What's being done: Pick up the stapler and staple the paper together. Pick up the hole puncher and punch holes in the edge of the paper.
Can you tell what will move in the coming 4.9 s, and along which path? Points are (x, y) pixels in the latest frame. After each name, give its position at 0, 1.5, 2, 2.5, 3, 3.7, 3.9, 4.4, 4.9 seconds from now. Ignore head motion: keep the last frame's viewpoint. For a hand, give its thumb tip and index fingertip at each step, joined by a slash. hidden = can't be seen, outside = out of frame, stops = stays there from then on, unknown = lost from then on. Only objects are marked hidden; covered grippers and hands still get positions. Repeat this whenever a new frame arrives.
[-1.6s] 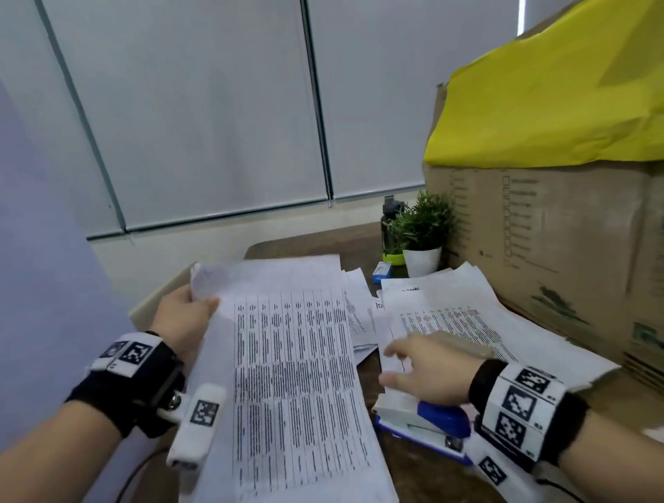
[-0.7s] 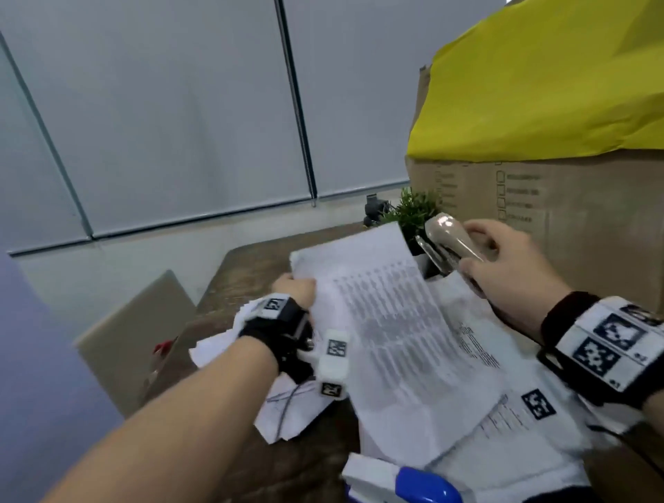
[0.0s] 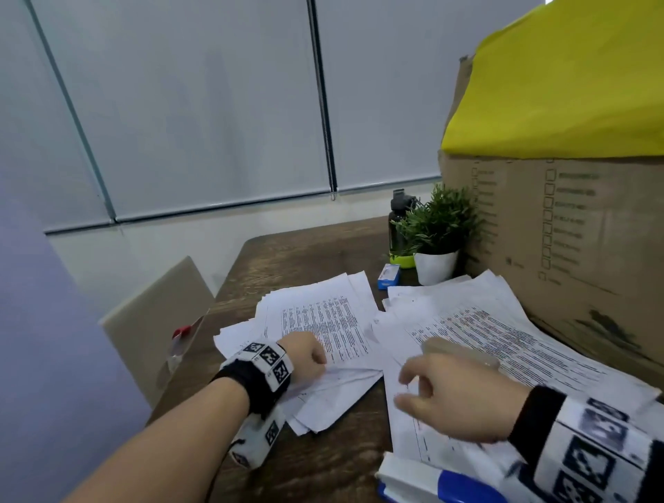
blue and white stapler: (436, 484) outside (329, 463) (345, 470) stops
beige stapler with metal staple remover: (460, 353) (460, 353) (460, 353) (447, 358) (312, 423) (236, 479) (232, 450) (323, 451) (289, 437)
set of printed sheets: (322, 332) outside outside outside outside outside outside outside outside
left hand: (320, 366)/(324, 375) outside/(224, 457) outside outside outside outside/(226, 456) outside/(226, 467) outside/(238, 489) outside
right hand: (389, 395)/(396, 374) (254, 465)/(267, 465) (329, 391)/(343, 382) (445, 358)/(466, 361) (321, 426)/(317, 426) (242, 477)/(236, 481) (240, 452)/(225, 465) (309, 448)/(317, 458) (301, 440)/(289, 453)

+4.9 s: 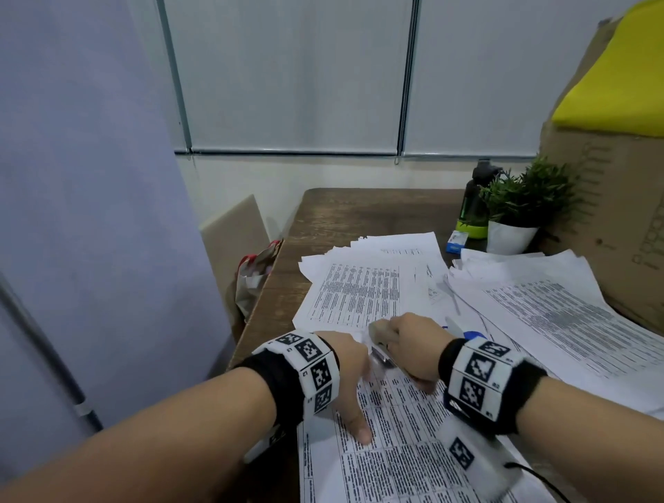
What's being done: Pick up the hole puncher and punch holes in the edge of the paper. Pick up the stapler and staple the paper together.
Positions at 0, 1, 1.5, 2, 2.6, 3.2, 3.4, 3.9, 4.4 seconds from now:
blue and white stapler: (467, 335) (467, 335) (467, 335) (467, 335) (467, 335) (467, 335) (467, 335) (467, 335) (501, 364)
beige stapler with metal staple remover: (385, 342) (438, 351) (423, 339) (421, 319) (300, 319) (299, 374) (335, 368) (494, 293) hidden
set of printed sheets: (399, 436) (413, 437) (411, 429) (405, 432) (355, 447) (355, 447) (355, 447) (413, 433) (436, 433)
left hand: (369, 436)/(350, 391) (372, 428)/(419, 349) (370, 430)/(411, 350) (384, 414)/(396, 355) (288, 337)/(292, 332) (188, 366)/(191, 372) (188, 353)/(199, 359) (325, 350)/(303, 318) (334, 345)/(310, 347)
right hand: (400, 344)/(392, 350) (447, 342)/(451, 360) (439, 338)/(428, 343) (427, 315)/(412, 307) (301, 330)/(295, 297) (308, 361)/(314, 375) (347, 359)/(343, 361) (503, 298)/(499, 282) (465, 334)/(482, 335)

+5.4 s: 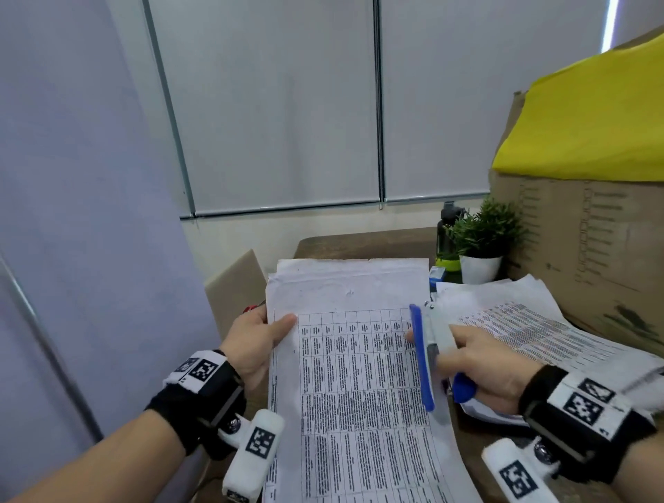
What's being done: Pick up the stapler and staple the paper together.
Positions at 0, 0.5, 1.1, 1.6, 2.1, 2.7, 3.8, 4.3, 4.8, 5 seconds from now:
blue and white stapler: (436, 355) (432, 284) (427, 310) (427, 302) (449, 130) (340, 168) (469, 335) (545, 278) (509, 294) (495, 319)
set of printed sheets: (358, 384) (373, 306) (371, 307) (358, 303) (352, 310) (354, 332) (416, 352) (535, 317) (509, 333) (513, 340)
left hand: (290, 319)/(299, 313) (313, 217)/(296, 211) (314, 236)/(297, 227) (294, 249)/(295, 238) (304, 245)/(308, 237) (321, 257)/(325, 255) (336, 295)/(339, 311) (384, 378)/(376, 353) (372, 335)/(362, 336) (372, 330)/(363, 332)
right hand: (434, 373)/(409, 348) (425, 305)/(413, 290) (427, 335)/(407, 315) (419, 320)/(405, 296) (409, 117)/(417, 120) (306, 161)/(329, 188) (444, 316)/(465, 335) (531, 283)/(547, 275) (502, 298)/(513, 289) (486, 324)/(493, 317)

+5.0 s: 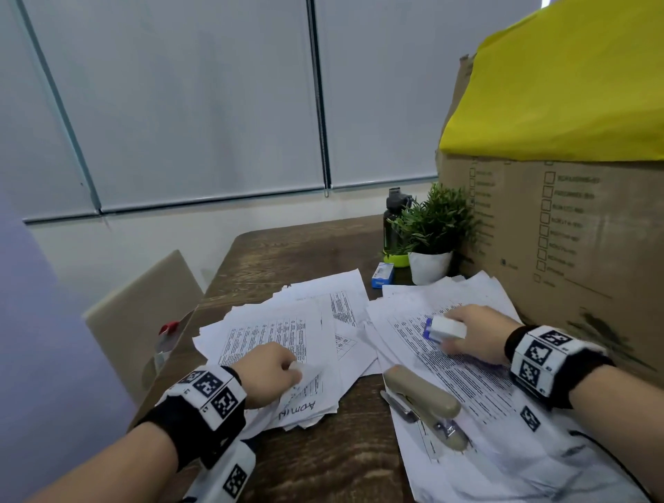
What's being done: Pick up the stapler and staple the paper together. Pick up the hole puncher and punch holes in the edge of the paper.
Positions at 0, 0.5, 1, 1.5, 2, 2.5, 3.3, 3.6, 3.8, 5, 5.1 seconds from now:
blue and white stapler: (448, 331) (467, 350) stops
beige stapler with metal staple remover: (424, 404) (404, 394) (384, 419) (299, 496) (250, 490) (263, 447) (302, 457) (323, 431) (361, 458) (333, 448) (326, 435)
set of printed sheets marked Admin: (275, 353) (271, 399) outside outside outside outside outside outside outside outside outside
left hand: (297, 368)/(280, 377) (291, 429)/(269, 447) outside/(269, 484) outside outside/(224, 480) outside outside outside outside outside/(309, 462) outside/(314, 460)
right hand: (439, 345)/(446, 333) (410, 394)/(411, 393) (390, 430)/(371, 399) outside/(285, 452) (261, 484)/outside (252, 427)/(257, 450) (306, 461)/(295, 464) (317, 423)/(322, 431) (331, 432)/(359, 466) (334, 440)/(333, 460) (330, 428)/(329, 442)

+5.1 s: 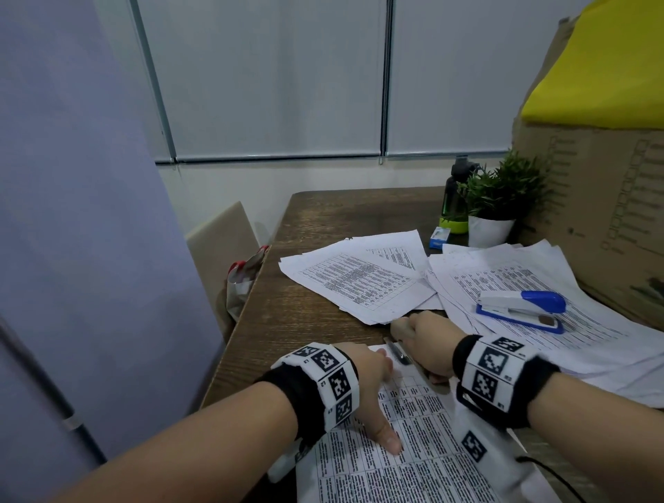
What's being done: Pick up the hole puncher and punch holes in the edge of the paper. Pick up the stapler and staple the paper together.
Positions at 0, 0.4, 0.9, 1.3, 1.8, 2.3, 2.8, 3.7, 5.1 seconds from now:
blue and white stapler: (521, 310) (521, 310) (521, 310) (521, 310) (521, 310) (511, 309) (501, 307) (427, 324) (440, 251)
beige stapler with metal staple remover: (404, 341) (408, 338) (208, 364) (138, 409) (270, 389) (516, 317) (539, 349) stops
set of printed sheets marked Admin: (399, 441) (375, 440) (375, 440) (375, 440) (375, 440) (396, 433) (392, 420) (349, 366) (357, 262)
left hand: (397, 444)/(392, 359) (392, 353)/(367, 320) (247, 356)/(257, 357) (184, 353)/(193, 360) (221, 342)/(228, 343) (323, 385)/(308, 365) (332, 385)/(325, 355) (276, 306)/(263, 289) (304, 189)/(279, 172)
right hand: (410, 334)/(408, 345) (417, 333)/(398, 323) (255, 367)/(252, 331) (249, 386)/(234, 340) (351, 363)/(331, 344) (481, 290)/(489, 309) (516, 303)/(516, 304) (421, 329)/(402, 311) (424, 251)/(413, 236)

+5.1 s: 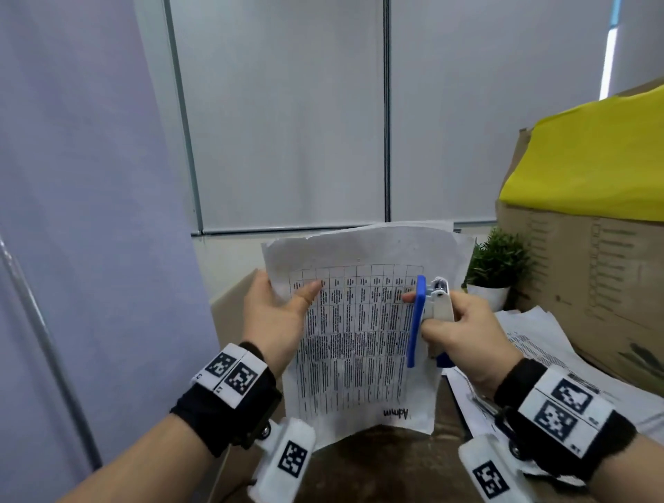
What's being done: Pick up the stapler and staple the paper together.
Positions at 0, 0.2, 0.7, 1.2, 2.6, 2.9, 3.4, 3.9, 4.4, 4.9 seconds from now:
blue and white stapler: (432, 320) (430, 315) (430, 307) (414, 293) (382, 187) (388, 193) (434, 334) (522, 312) (531, 344) (516, 366)
set of printed sheets marked Admin: (358, 332) (355, 331) (359, 333) (351, 334) (394, 360) (395, 368) (357, 373) (473, 347) (505, 357) (497, 348)
left hand: (318, 276)/(300, 263) (307, 273)/(294, 267) (321, 284)/(306, 259) (326, 276)/(304, 247) (350, 283)/(351, 273) (356, 291)/(358, 288) (305, 313)/(302, 317) (371, 336)/(364, 346) (401, 393)/(390, 372) (373, 349)/(370, 355)
right hand: (411, 323)/(403, 310) (417, 321)/(398, 296) (417, 318)/(397, 290) (394, 297)/(389, 285) (361, 161)/(372, 166) (365, 166)/(376, 183) (410, 304)/(403, 312) (489, 299)/(515, 313) (516, 345)/(536, 349) (473, 331)/(480, 337)

